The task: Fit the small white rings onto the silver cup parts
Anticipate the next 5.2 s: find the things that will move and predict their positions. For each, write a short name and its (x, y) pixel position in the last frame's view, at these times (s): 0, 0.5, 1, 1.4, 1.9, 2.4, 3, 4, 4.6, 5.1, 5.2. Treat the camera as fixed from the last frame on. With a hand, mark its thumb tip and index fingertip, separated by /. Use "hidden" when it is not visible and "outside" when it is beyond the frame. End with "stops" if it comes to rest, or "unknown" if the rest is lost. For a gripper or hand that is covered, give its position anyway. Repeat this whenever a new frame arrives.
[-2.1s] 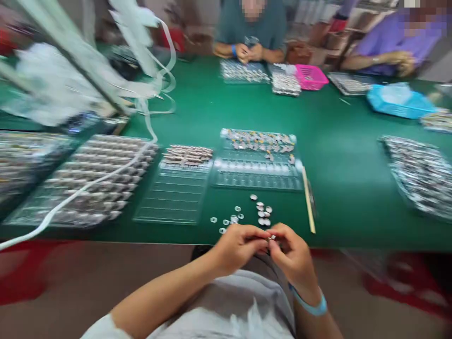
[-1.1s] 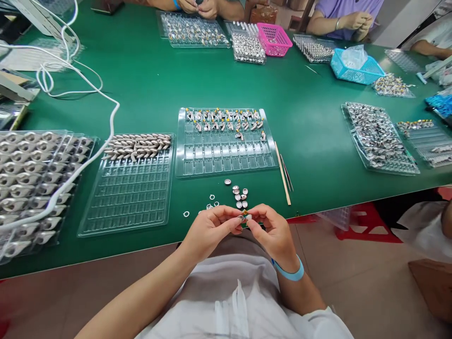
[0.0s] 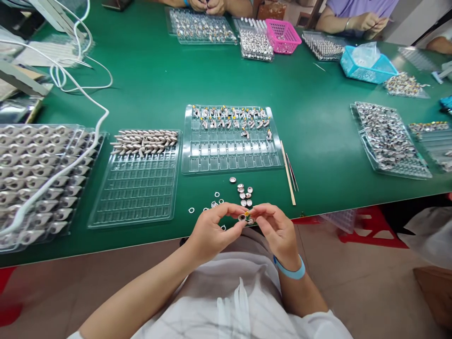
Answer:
left hand: (244, 222)/(246, 217) (245, 222)/(247, 215) (243, 218)/(247, 213) (247, 217)/(250, 211) (245, 218)/(251, 213) (244, 220)/(252, 213) (247, 222)/(255, 220) (249, 219)/(251, 217) (241, 215)/(243, 214) (244, 211)/(245, 210) (246, 213)/(247, 213)
right hand: (258, 219)/(254, 210) (255, 220)/(253, 218) (252, 227)/(247, 222) (254, 228)/(248, 223) (255, 225)/(249, 223) (255, 223)/(249, 220) (257, 220)/(253, 225) (253, 217)/(249, 217) (251, 221)/(249, 218) stops

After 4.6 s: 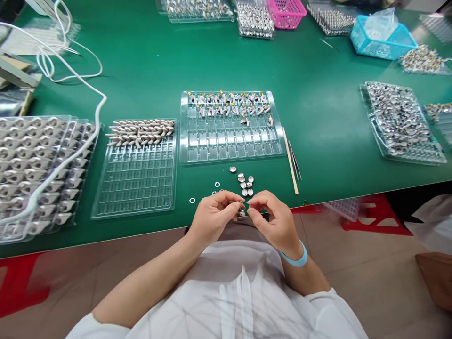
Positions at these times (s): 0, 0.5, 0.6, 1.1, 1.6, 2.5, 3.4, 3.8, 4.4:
left hand: (242, 204)/(244, 204) (244, 200)/(246, 200) (247, 203)/(248, 202) (249, 212)/(254, 209) (244, 212)/(249, 210) (242, 207)/(246, 210) (242, 210)/(250, 206) stops
right hand: (252, 210)/(250, 208) (252, 213)/(250, 209) (253, 213)/(251, 209) (254, 208)/(250, 206) (250, 209)/(246, 207) (249, 218)/(244, 216) (249, 207)/(250, 212) stops

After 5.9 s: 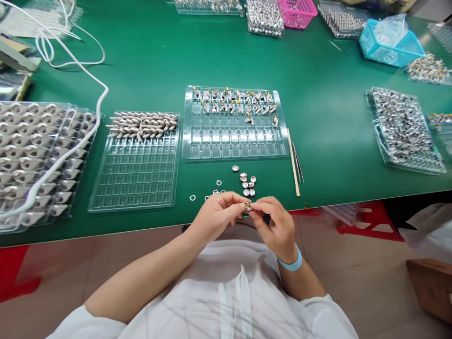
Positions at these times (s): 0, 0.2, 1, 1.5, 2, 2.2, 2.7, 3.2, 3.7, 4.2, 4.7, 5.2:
left hand: (247, 206)/(251, 207) (247, 207)/(251, 209) (248, 210)/(253, 212) (247, 213)/(249, 215) (249, 211)/(248, 216) (248, 210)/(247, 215) (248, 211)/(247, 216) (248, 212)/(244, 216) (248, 210)/(244, 215) (248, 210)/(243, 215) (252, 215)/(246, 209) (242, 211)/(250, 209)

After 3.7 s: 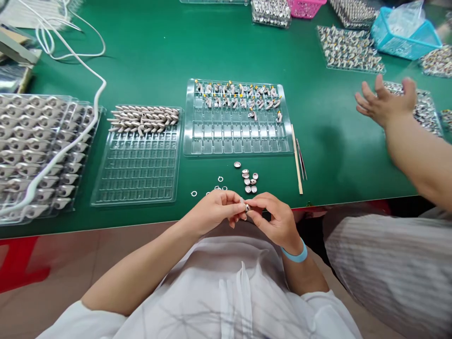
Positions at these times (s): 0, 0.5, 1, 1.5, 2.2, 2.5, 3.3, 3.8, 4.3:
left hand: (250, 207)/(246, 212) (251, 207)/(245, 212) (254, 212)/(248, 206) (244, 208)/(253, 206) (250, 205)/(253, 203) (247, 206)/(253, 201) (251, 213)/(247, 208) stops

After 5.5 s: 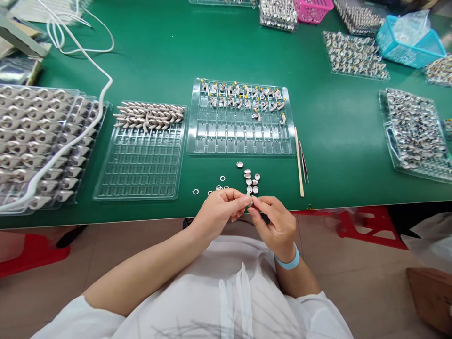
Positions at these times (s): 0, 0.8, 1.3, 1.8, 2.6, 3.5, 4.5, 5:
left hand: (253, 198)/(246, 207) (253, 194)/(245, 206) (255, 195)/(247, 209) (252, 197)/(245, 209) (248, 213)/(258, 210) (244, 211)/(255, 211) stops
right hand: (254, 211)/(250, 200) (253, 208)/(251, 194) (251, 208)/(250, 198) (254, 210)/(250, 199) (255, 212)/(253, 210) (259, 210)/(253, 203) stops

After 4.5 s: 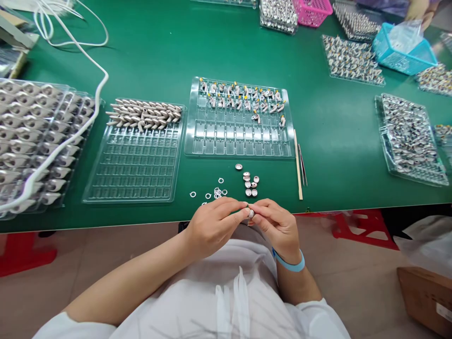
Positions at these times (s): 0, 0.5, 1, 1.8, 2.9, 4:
right hand: (255, 218)/(251, 207) (254, 218)/(252, 207) (254, 219)/(251, 209) (254, 217)/(249, 208) (249, 214)/(240, 205) (250, 213)/(246, 202)

